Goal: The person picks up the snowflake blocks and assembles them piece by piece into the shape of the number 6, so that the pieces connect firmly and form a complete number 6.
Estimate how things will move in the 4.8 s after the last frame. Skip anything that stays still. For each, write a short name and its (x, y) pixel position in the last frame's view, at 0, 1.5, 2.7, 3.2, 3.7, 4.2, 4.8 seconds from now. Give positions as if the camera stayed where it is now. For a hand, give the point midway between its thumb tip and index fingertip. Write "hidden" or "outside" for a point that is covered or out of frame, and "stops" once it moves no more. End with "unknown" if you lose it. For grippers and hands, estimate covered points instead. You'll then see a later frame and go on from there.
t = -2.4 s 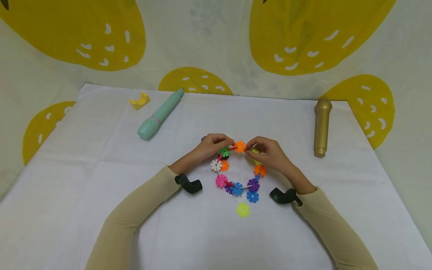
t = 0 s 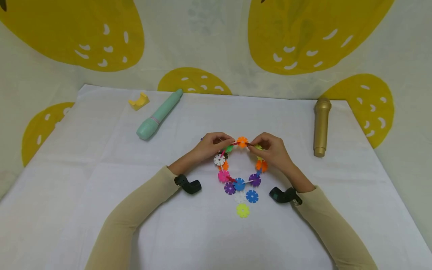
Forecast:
blue snowflake block: (252, 197) (252, 197) (253, 200) (253, 181) (249, 152) (245, 135) (240, 137)
right hand: (255, 147) (255, 185) (262, 201) (260, 181) (255, 151) (252, 136) (247, 138)

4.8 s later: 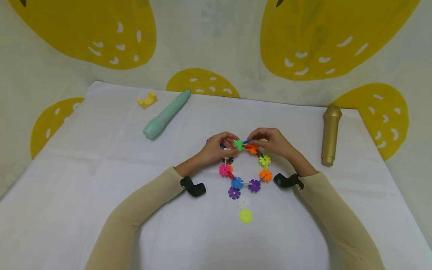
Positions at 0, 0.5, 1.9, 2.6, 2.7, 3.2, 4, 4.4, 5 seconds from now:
white snowflake block: (244, 202) (244, 202) (244, 202) (244, 202) (244, 202) (244, 202) (244, 204) (249, 207) (255, 189)
right hand: (254, 142) (253, 143) (254, 141) (253, 183) (254, 189) (252, 203) (252, 207) (259, 209) (262, 189)

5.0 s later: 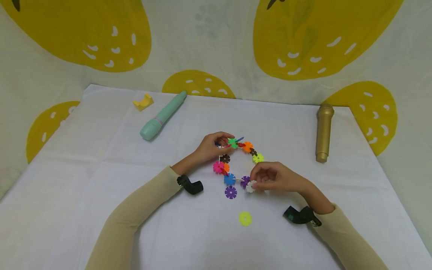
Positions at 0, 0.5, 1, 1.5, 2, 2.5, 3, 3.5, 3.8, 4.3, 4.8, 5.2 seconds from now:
white snowflake block: (251, 187) (254, 153) (253, 138) (248, 138) (247, 139) (246, 139) (246, 138) (245, 138) (245, 138) (245, 138) (243, 137) (242, 137)
orange snowflake block: (225, 168) (225, 168) (225, 168) (225, 168) (225, 168) (225, 168) (225, 168) (225, 168) (225, 168) (226, 169) (230, 165) (239, 147)
right hand: (258, 186) (261, 152) (260, 135) (255, 133) (254, 136) (253, 136) (256, 135) (238, 159) (233, 167) (230, 169) (236, 164) (247, 148)

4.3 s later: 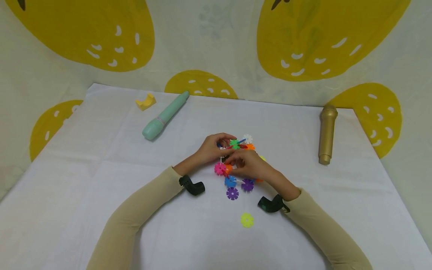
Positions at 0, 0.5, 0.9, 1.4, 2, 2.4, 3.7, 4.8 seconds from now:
blue snowflake block: (242, 141) (240, 140) (240, 140) (239, 140) (238, 142) (234, 146) (234, 147) (230, 142)
white snowflake block: (248, 139) (245, 137) (244, 137) (244, 137) (243, 139) (240, 141) (238, 141) (234, 137)
orange snowflake block: (228, 170) (232, 165) (242, 148) (251, 139) (251, 139) (248, 140) (246, 141) (243, 136)
left hand: (239, 145) (238, 146) (239, 145) (239, 145) (239, 146) (239, 140) (240, 140) (236, 135)
right hand: (232, 170) (238, 164) (249, 148) (258, 139) (257, 141) (255, 143) (253, 141) (234, 161)

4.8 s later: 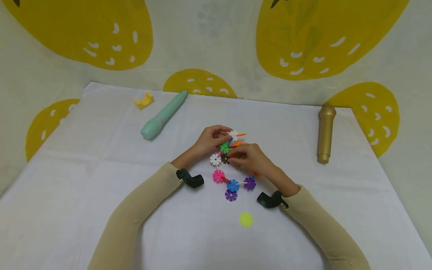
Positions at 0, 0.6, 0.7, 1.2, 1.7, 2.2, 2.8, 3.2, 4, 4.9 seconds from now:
multicolored snowflake block assembly: (237, 165) (237, 165) (237, 165) (237, 166) (236, 166) (236, 167) (236, 167) (235, 167) (234, 168) (228, 168)
blue snowflake block: (229, 142) (229, 142) (229, 142) (229, 142) (228, 143) (228, 142) (228, 143) (228, 143) (225, 145) (214, 147)
white snowflake block: (234, 136) (233, 136) (233, 136) (233, 136) (232, 137) (232, 136) (232, 137) (232, 137) (230, 140) (218, 141)
orange snowflake block: (242, 135) (241, 135) (241, 135) (241, 135) (240, 135) (240, 136) (240, 136) (240, 136) (237, 141) (225, 138)
dark brown snowflake block: (225, 158) (225, 159) (225, 159) (226, 161) (230, 164) (245, 143) (249, 137) (248, 138) (244, 141) (231, 138)
right hand: (233, 160) (230, 162) (231, 164) (232, 166) (235, 163) (250, 139) (257, 133) (256, 133) (251, 137) (240, 132)

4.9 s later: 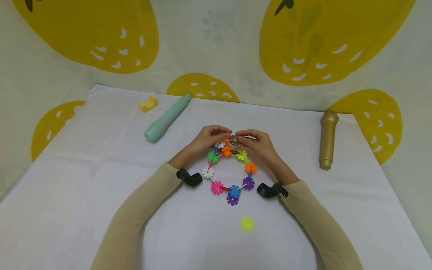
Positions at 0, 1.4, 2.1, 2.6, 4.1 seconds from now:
white snowflake block: (220, 144) (216, 147) (215, 148) (215, 149) (211, 146)
orange snowflake block: (227, 142) (222, 141) (222, 142) (221, 144) (217, 140)
dark brown snowflake block: (234, 141) (228, 139) (229, 141) (228, 142) (224, 138)
white snowflake block: (234, 136) (235, 144) (235, 145) (234, 144) (231, 141)
right hand: (243, 136) (243, 142) (241, 143) (240, 145) (232, 145)

